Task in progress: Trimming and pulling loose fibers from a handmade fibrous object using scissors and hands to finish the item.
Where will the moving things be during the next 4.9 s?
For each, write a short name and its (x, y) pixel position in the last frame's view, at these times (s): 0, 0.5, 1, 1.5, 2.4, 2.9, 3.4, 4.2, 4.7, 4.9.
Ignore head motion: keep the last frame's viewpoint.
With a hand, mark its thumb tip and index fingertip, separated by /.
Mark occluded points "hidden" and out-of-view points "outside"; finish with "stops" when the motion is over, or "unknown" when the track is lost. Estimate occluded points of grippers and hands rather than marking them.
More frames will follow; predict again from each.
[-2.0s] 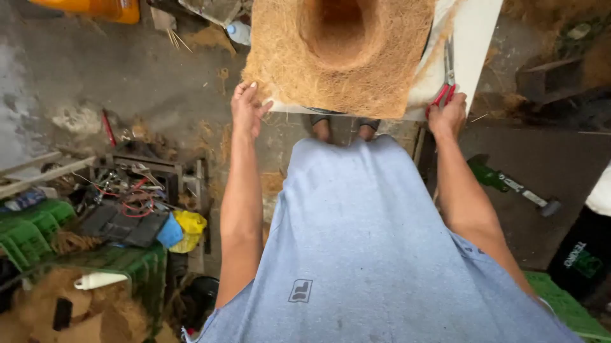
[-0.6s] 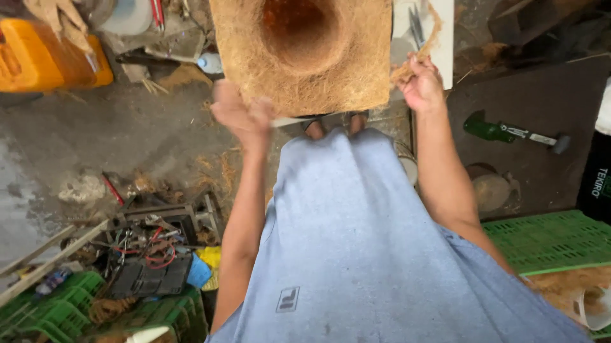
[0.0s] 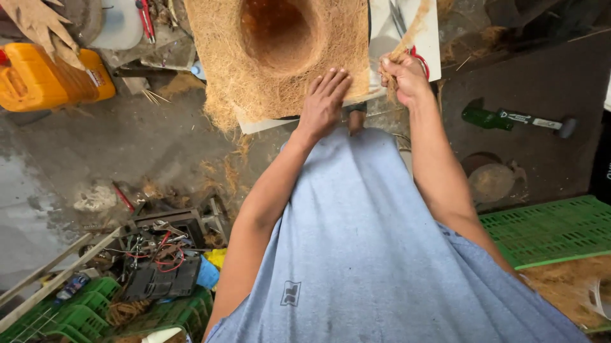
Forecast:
red-handled scissors: (407, 40) (407, 40) (408, 45) (399, 60) (385, 90) (392, 79) (417, 51) (381, 55) stops
long coconut fiber strip: (406, 42) (398, 21) (400, 5) outside (399, 22) hidden hidden (224, 179) (244, 178) (239, 171)
left hand: (342, 98)/(350, 76) (396, 62)/(378, 33) (410, 25)/(398, 25) (393, 8)/(400, 8) (407, 15)/(399, 17) unknown
right hand: (382, 62)/(383, 59) (399, 46)/(398, 45) (412, 74)/(414, 56) (399, 86)/(392, 78) (381, 112)/(383, 109) (385, 107)/(390, 102) (412, 72)/(421, 68) (368, 80)/(367, 66) (288, 184)/(294, 182) (301, 170)/(302, 169)

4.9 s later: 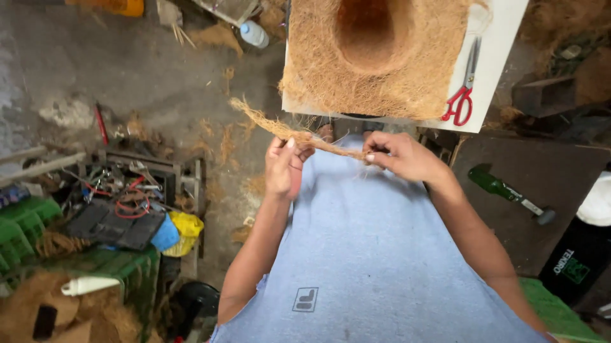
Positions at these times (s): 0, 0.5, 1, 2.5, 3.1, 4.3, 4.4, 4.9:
long coconut fiber strip: (294, 135) (307, 136) (326, 140) (315, 108) (317, 106) stops
left hand: (292, 140)/(296, 133) (320, 139)/(316, 132) (305, 139)/(302, 137) (295, 98)/(278, 89) (306, 99)/(291, 86) (321, 107)/(301, 103) (323, 102)/(319, 106) (322, 102)/(317, 106)
right hand: (365, 157)/(366, 156) (370, 154)/(366, 148) (383, 149)/(383, 147) (364, 112)/(365, 117) (368, 110)/(369, 116) (369, 113)/(369, 117) (372, 118)/(368, 118) (352, 116)/(350, 118)

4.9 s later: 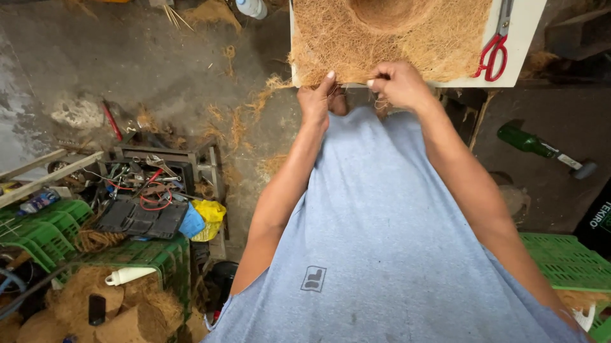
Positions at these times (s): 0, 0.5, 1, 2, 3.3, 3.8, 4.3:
long coconut fiber strip: (332, 80) (331, 80) (328, 78) (330, 76) (316, 76) stops
short coconut fiber strip: hidden hidden hidden hidden (533, 110) (484, 100) (499, 98)
left hand: (334, 72)/(329, 77) (335, 73)/(332, 76) (334, 71)/(332, 77) (328, 70)/(326, 72) (286, 65)/(272, 51) (439, 116)/(439, 105) (435, 109)/(428, 107)
right hand: (370, 84)/(368, 86) (361, 85)/(360, 89) (342, 80)/(346, 80) (382, 78)/(382, 76) (557, 84)/(564, 74) (505, 68)/(509, 65) (514, 68)/(526, 65)

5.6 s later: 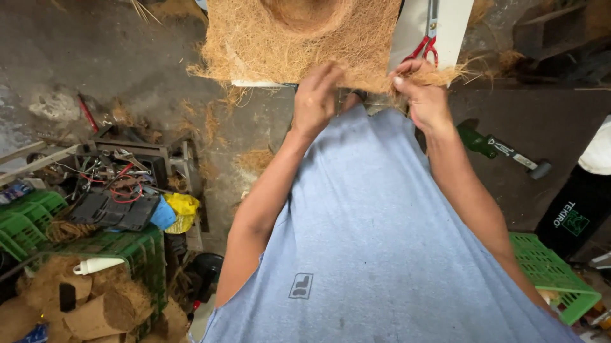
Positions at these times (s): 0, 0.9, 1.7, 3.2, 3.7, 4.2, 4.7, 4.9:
molded coconut fiber pot with square brim: (301, 38) (301, 38) (300, 42) (300, 29) (301, 19) (296, 23) (290, 23) (289, 23)
red-handled scissors: (430, 36) (430, 36) (430, 36) (430, 36) (430, 39) (426, 60) (386, 150) (384, 134)
left hand: (345, 89)/(341, 71) (348, 83)/(346, 85) (378, 84)/(378, 87) (380, 80)/(375, 85) (381, 84)/(376, 82) (379, 88)/(376, 89) stops
right hand: (395, 79)/(400, 71) (389, 83)/(396, 75) (387, 83)/(394, 79) (414, 93)/(421, 77) (421, 59)/(436, 49) (425, 73)/(417, 78) (382, 174)/(385, 166) (376, 157)/(380, 151)

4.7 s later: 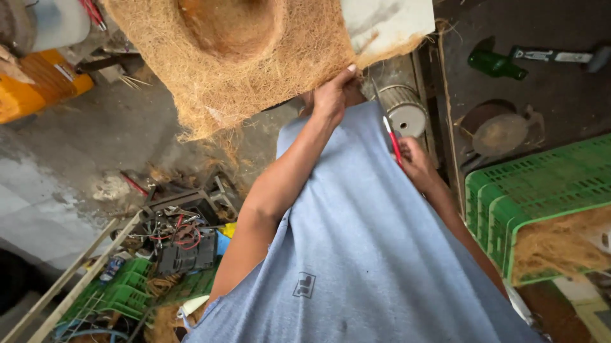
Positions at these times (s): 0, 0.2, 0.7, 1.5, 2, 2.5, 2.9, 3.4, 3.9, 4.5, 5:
molded coconut fiber pot with square brim: (234, 53) (232, 55) (236, 58) (228, 53) (223, 49) (231, 56) (248, 60) (248, 36) (244, 42) (236, 57) (236, 57)
red-handled scissors: (388, 128) (377, 114) (370, 103) (372, 97) (389, 72) outside outside outside stops
short coconut fiber strip: (390, 52) (390, 53) (381, 47) (376, 36) (376, 36) (376, 36) (376, 36) (331, 73) (394, 60) outside outside
left hand: (356, 62)/(351, 65) (356, 65)/(349, 70) (355, 66)/(351, 65) (353, 62)/(347, 61) (352, 60)/(346, 64) (293, 120)/(290, 110) (270, 117)/(267, 130) (270, 118)/(269, 115) (223, 124)/(225, 129) (219, 144)/(193, 147) (386, 4)/(382, 14)
right hand: (393, 154)/(394, 142) (379, 140)/(382, 131) (371, 135)/(377, 124) (374, 130)/(380, 121) (384, 103)/(390, 95) outside outside (341, 69)/(337, 66) (421, 67)/(415, 59) outside outside

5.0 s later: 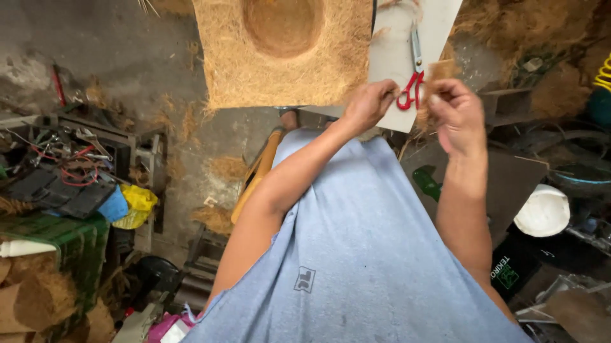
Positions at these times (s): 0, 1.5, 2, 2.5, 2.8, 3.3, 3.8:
molded coconut fiber pot with square brim: (284, 46) (288, 6) (288, 8) (285, 3) (284, 6) (285, 2) (285, 7)
left hand: (396, 94)/(391, 98) outside outside outside outside outside outside
right hand: (429, 100)/(434, 87) outside outside outside outside outside outside

